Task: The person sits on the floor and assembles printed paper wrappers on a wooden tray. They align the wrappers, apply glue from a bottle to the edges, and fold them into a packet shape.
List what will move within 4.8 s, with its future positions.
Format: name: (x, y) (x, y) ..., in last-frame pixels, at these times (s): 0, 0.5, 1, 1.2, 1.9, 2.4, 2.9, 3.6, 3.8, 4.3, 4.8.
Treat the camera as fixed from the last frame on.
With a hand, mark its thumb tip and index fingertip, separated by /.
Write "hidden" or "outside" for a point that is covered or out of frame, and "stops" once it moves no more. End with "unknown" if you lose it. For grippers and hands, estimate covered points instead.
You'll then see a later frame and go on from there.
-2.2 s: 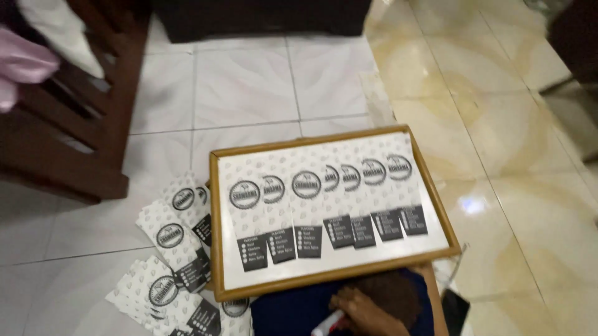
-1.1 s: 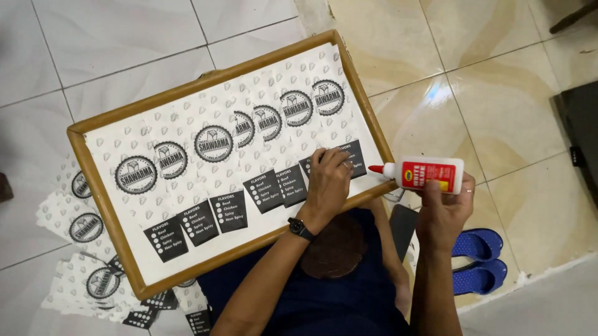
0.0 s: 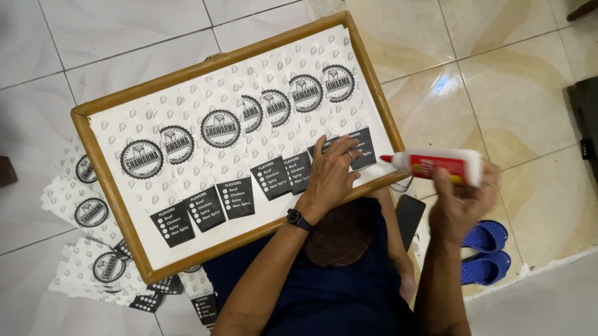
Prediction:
white glue bottle with red label: (437, 166) (417, 163) (414, 162) (393, 168) (413, 165) (422, 168) (403, 169) (429, 166) (417, 170) (365, 172) (362, 176)
left hand: (357, 175)/(360, 154) (358, 175)/(359, 156) (357, 175)/(358, 155) (358, 174)/(358, 155) (357, 175)/(358, 156) (362, 172)/(358, 157) (346, 159)/(358, 157) (345, 155)/(356, 157) (327, 166)/(330, 168) (330, 187)/(326, 170) (330, 187)/(325, 171)
right hand: (444, 170)/(483, 162) (403, 179)/(432, 167) (399, 168)/(423, 158) (383, 173)/(406, 163) (396, 169)/(418, 162) (404, 171)/(428, 165) (389, 173)/(413, 163) (418, 169)/(439, 163) (407, 173)/(428, 165) (351, 179)/(366, 168) (352, 184)/(368, 172)

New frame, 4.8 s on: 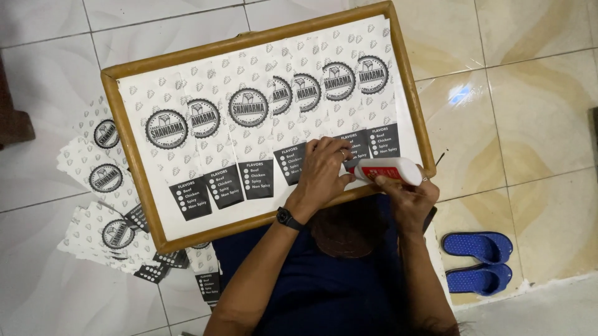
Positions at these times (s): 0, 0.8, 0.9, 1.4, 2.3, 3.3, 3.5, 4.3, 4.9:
white glue bottle with red label: (388, 171) (409, 166) (409, 166) (433, 168) (352, 181) (403, 169) (405, 169) (382, 175) (385, 178)
left hand: (353, 179)/(350, 161) (338, 160)/(349, 164) (338, 160)/(349, 164) (341, 162)/(351, 166) (322, 193)/(319, 172) (321, 191)/(317, 179) (314, 206)/(314, 202) (324, 190)/(319, 170) (324, 186)/(317, 161)
right hand: (376, 178)/(395, 168) (394, 172)/(414, 161) (394, 172)/(414, 161) (421, 171)/(444, 166) (344, 191)/(359, 176) (403, 167)/(407, 164) (408, 169)/(407, 157) (370, 182)/(390, 170) (375, 185)/(393, 176)

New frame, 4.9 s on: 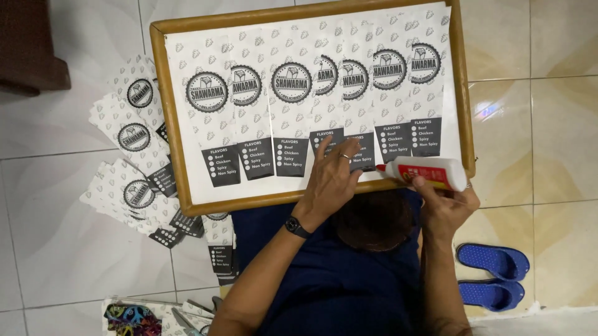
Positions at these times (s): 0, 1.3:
left hand: (359, 173)/(357, 145) (323, 157)/(334, 139)

